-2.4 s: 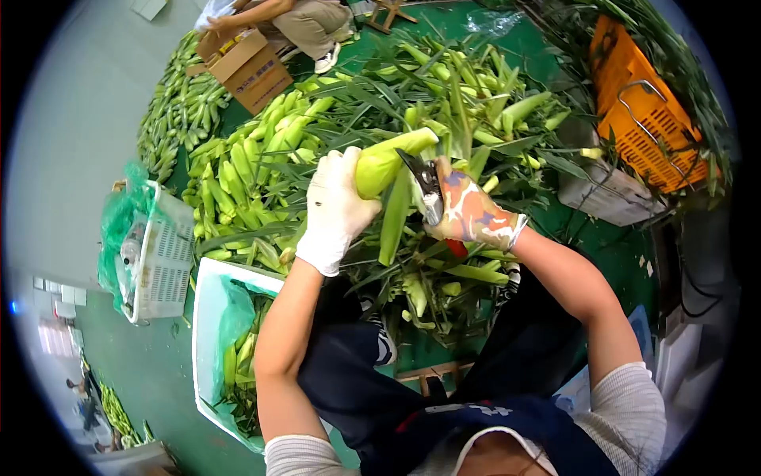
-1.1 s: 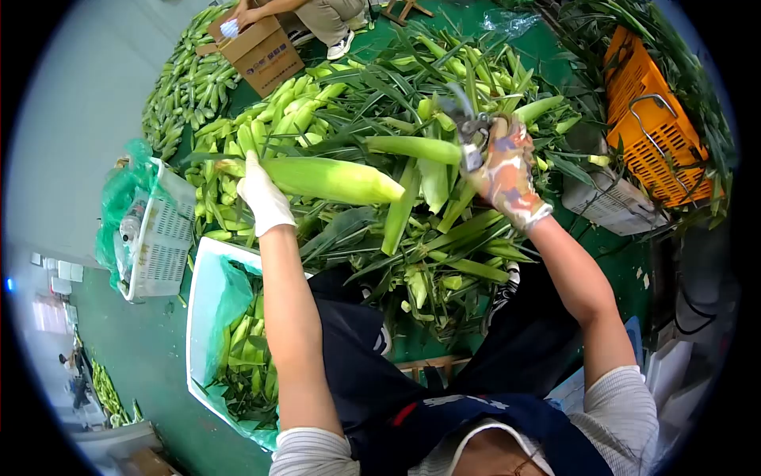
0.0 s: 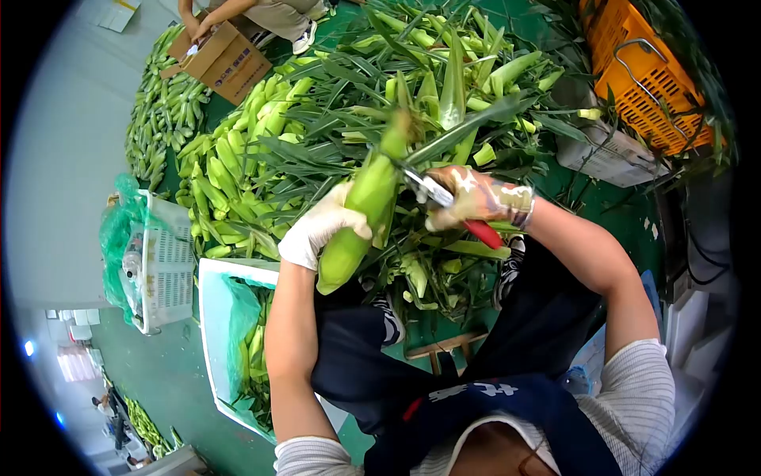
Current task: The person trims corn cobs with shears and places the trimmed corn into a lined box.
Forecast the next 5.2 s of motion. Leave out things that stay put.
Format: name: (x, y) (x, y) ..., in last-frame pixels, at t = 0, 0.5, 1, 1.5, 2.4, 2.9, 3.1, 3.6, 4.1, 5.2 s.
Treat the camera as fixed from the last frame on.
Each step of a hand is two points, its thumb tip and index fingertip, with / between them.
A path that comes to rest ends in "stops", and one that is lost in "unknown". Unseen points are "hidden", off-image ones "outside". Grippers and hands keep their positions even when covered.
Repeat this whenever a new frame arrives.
red-handled pruning shears: (434, 190) (396, 190) (439, 41) (466, 46) (390, 146) (365, 197) (395, 189) (409, 172) (408, 195) (424, 184)
green corn cob: (363, 214) (220, 168) (215, 129) hidden hidden hidden hidden hidden hidden hidden
green corn cob: hidden hidden hidden hidden (232, 338) (290, 191) (316, 173) (343, 159) (346, 192) (351, 229)
left hand: (369, 235)/(388, 197) (243, 176)/(222, 150) (228, 124)/(213, 128) (230, 186)/(221, 174) (244, 362)/(235, 346) (294, 224)/(280, 185) (309, 216)/(302, 173) (327, 177)/(357, 142) (283, 148)/(302, 149) (382, 205)/(378, 196)
right hand: (430, 229)/(426, 201) (399, 194)/(401, 160) (433, 48)/(451, 38) (471, 61)/(477, 49) (382, 166)/(367, 120) (362, 225)/(365, 153) (393, 214)/(397, 173) (392, 207)/(410, 150) (397, 217)/(406, 195) (422, 221)/(419, 212)

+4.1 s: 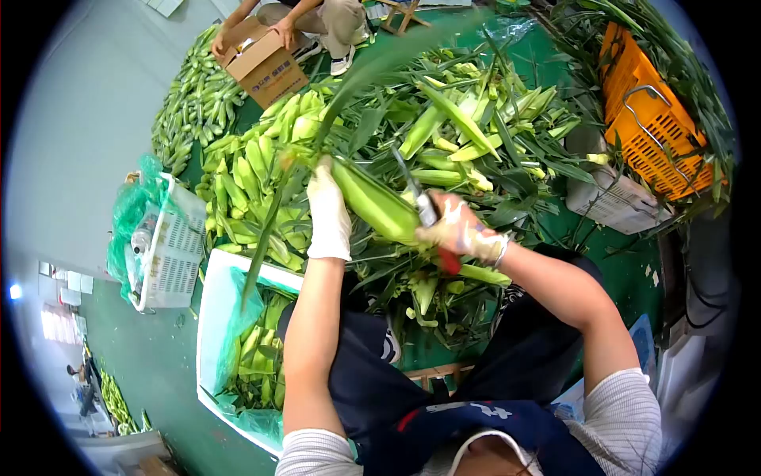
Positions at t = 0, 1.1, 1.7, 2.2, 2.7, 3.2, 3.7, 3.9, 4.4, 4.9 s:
red-handled pruning shears: (426, 212) (442, 204) (464, 226) (467, 182) (438, 208) (409, 206) (458, 149) (488, 131) (437, 221) (465, 168)
green corn cob: (371, 202) (371, 236) (402, 251) (389, 198) (364, 189) (366, 192) (333, 190) (287, 191) (264, 177) hidden
left hand: (322, 154)/(337, 159) (402, 218)/(399, 211) (395, 227)/(419, 238) (336, 170)/(364, 177) (354, 176)/(361, 162) (371, 183)/(361, 168) (298, 176)/(313, 166) (245, 181)/(268, 162) (237, 179)/(242, 163) (258, 362)/(259, 364)
right hand: (414, 230)/(424, 213) (436, 236)/(434, 229) (459, 257)/(452, 247) (452, 202)/(452, 199) (422, 226)/(439, 195) (400, 215)/(410, 189) (427, 164)/(437, 150) (469, 143)/(484, 134) (424, 237)/(432, 195) (467, 168)/(463, 145)

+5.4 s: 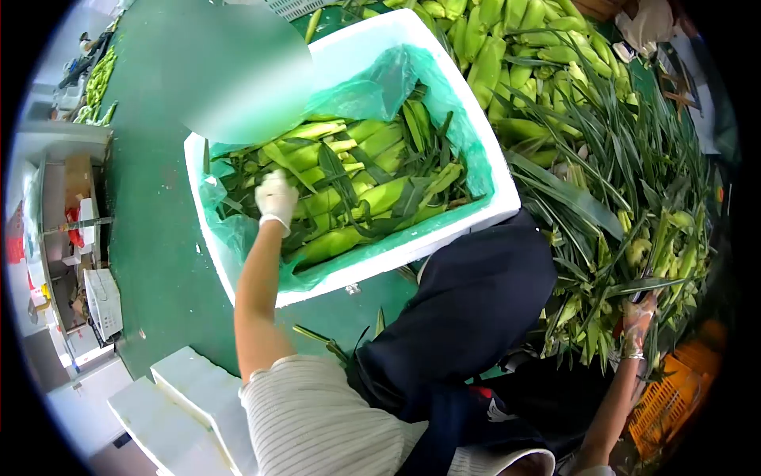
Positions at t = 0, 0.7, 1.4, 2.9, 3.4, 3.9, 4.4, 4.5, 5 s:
red-handled pruning shears: (642, 289) (637, 326) (656, 301) (696, 319) (684, 306) (652, 324) (671, 309) (659, 301) (688, 298)
green corn cob: hidden (394, 116) (684, 223) (660, 318) (667, 240) (676, 269) (675, 280) (676, 281) (629, 101)
left hand: (293, 190)/(288, 184) (412, 132)/(412, 85) (698, 173)/(695, 182) (664, 329)/(661, 315) (702, 204)/(687, 212) (699, 259)/(684, 252) (701, 265)/(685, 263) (703, 264)/(688, 262) (651, 46)/(630, 51)
right hand: (624, 298)/(649, 283) (616, 331)/(637, 309) (650, 304)/(657, 286) (697, 319)/(689, 306) (679, 302)/(683, 304) (643, 340)/(648, 321) (664, 311)/(666, 300) (652, 309)/(663, 290) (683, 289)/(686, 289)

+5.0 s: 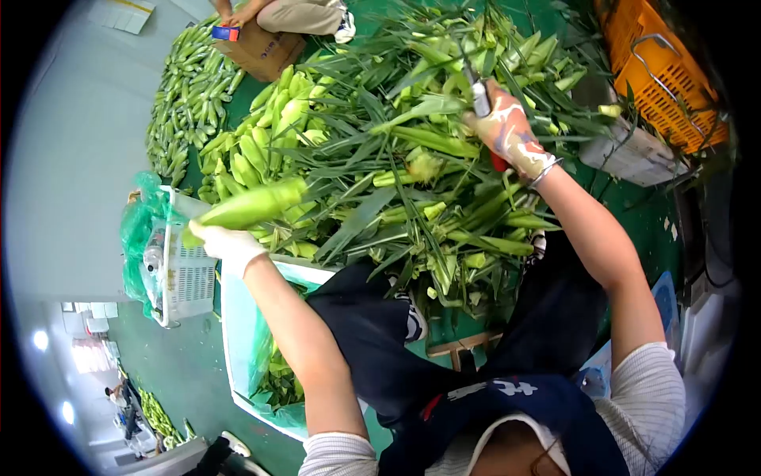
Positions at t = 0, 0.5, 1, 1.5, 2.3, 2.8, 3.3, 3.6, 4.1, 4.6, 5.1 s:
red-handled pruning shears: (480, 100) (442, 143) (443, 140) (434, 140) (488, 151) (447, 254) (255, 143) (333, 164) (465, 155) (452, 176) (378, 247)
green corn cob: (247, 208) (404, 181) (420, 168) (393, 169) (370, 172) (246, 160) (245, 174) hidden hidden hidden hidden
green corn cob: hidden hidden hidden hidden hidden hidden hidden hidden (290, 358) (319, 353) (231, 322)
left hand: (200, 209)/(219, 196) (446, 210)/(412, 155) (429, 171)/(411, 166) (390, 161)/(384, 158) (301, 153)/(310, 140) (213, 171)/(213, 165) (241, 177)/(238, 171) (233, 159)/(233, 157) (264, 335)/(270, 338) (315, 359)/(310, 353) (249, 326)/(230, 314)
right hand: (456, 118)/(473, 100) (419, 170)/(430, 172) (424, 162)/(428, 154) (407, 165)/(412, 151) (448, 192)/(448, 165) (443, 265)/(440, 231) (244, 164)/(250, 153) (330, 199)/(332, 181) (468, 165)/(461, 139) (462, 196)/(450, 147) (367, 260)/(369, 257)

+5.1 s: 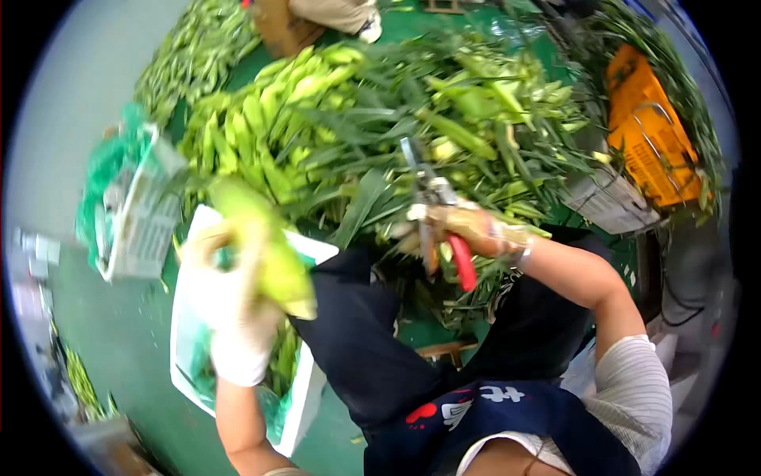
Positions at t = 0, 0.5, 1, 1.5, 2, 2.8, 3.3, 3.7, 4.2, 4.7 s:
red-handled pruning shears: (435, 202) (516, 148) (478, 189) (475, 165) (481, 173) (500, 166) (497, 184) (523, 137) (480, 193) (477, 194)
green corn cob: (262, 244) (487, 144) (369, 111) (395, 110) (440, 131) (434, 169) (458, 168) (436, 168) hidden hidden
left hand: (269, 262)/(264, 233) (451, 124)/(446, 119) (283, 118)/(307, 106) (305, 101)/(327, 99) (401, 71)/(409, 89) (438, 184)/(433, 143) (440, 141)/(448, 137) (407, 111)/(415, 126) (240, 90)/(247, 83) (253, 371)/(245, 369)
right hand: (427, 210)/(417, 214) (508, 176)/(493, 141) (475, 209)/(489, 178) (466, 189)/(471, 178) (461, 187)/(471, 157) (496, 189)/(492, 176) (493, 210)/(485, 190) (504, 148)/(498, 157) (470, 216)/(475, 199) (467, 211)/(469, 197)

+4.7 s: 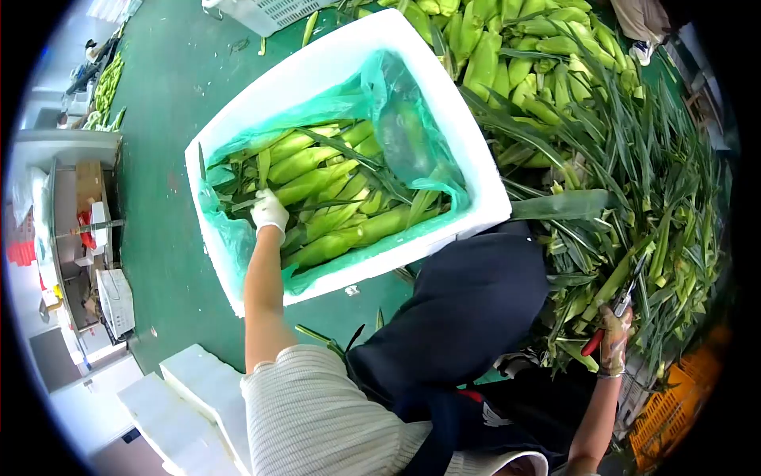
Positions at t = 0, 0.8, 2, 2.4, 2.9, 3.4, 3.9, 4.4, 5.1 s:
red-handled pruning shears: (621, 305) (617, 313) (669, 337) (652, 330) (696, 354) (665, 330) (636, 337) (668, 347) (666, 347)
green corn cob: (303, 187) (483, 92) (677, 263) (680, 236) (685, 248) (682, 309) (655, 288) (640, 309) (634, 91)
left hand: (280, 204)/(274, 196) (413, 136)/(395, 85) (646, 276)/(663, 252) (672, 207)/(696, 197) (681, 218)/(706, 209) (708, 269)/(719, 291) (658, 305)/(663, 275) (637, 332)/(644, 303) (635, 35)/(640, 48)
right hand: (604, 306)/(613, 296) (596, 329)/(633, 290) (657, 349)/(667, 329) (644, 338)/(650, 327) (694, 348)/(699, 336) (658, 336)/(667, 314) (623, 358)/(632, 325) (652, 357)/(651, 347) (658, 359)/(640, 348)

